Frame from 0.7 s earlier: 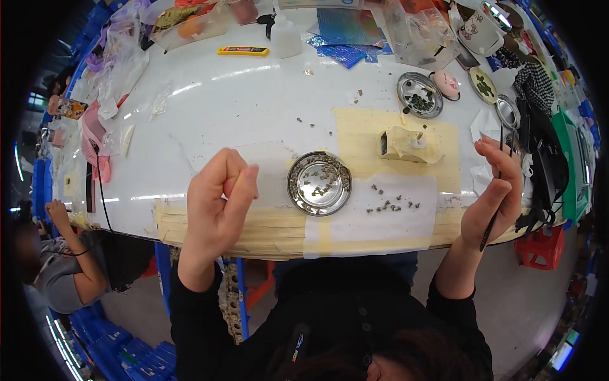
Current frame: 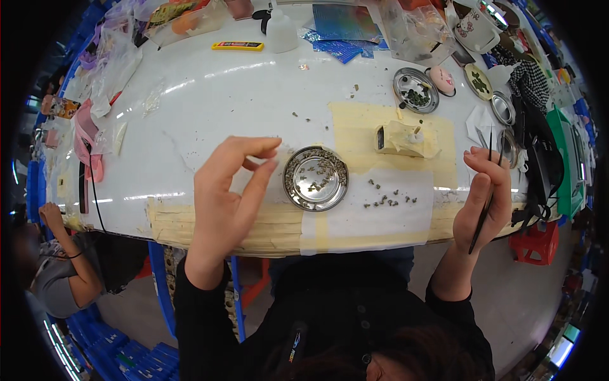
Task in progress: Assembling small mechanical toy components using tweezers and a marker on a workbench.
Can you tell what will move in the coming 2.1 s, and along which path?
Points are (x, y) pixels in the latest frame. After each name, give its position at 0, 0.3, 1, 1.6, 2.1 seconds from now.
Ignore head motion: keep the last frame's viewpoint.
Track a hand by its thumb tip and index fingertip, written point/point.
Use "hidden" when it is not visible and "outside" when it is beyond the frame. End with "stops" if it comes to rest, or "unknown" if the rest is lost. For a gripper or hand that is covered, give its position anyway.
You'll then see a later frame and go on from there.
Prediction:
black tweezers: (488, 195) (486, 194) (331, 95) (317, 93) (331, 99)
left hand: (275, 160)/(279, 144) (279, 117)/(281, 109) (253, 90)/(258, 73) (250, 93)/(259, 86) (255, 97)/(266, 94)
right hand: (484, 175)/(474, 159) (485, 185)/(470, 157) (302, 108)/(315, 108) (290, 105)/(321, 113) (293, 108)/(310, 107)

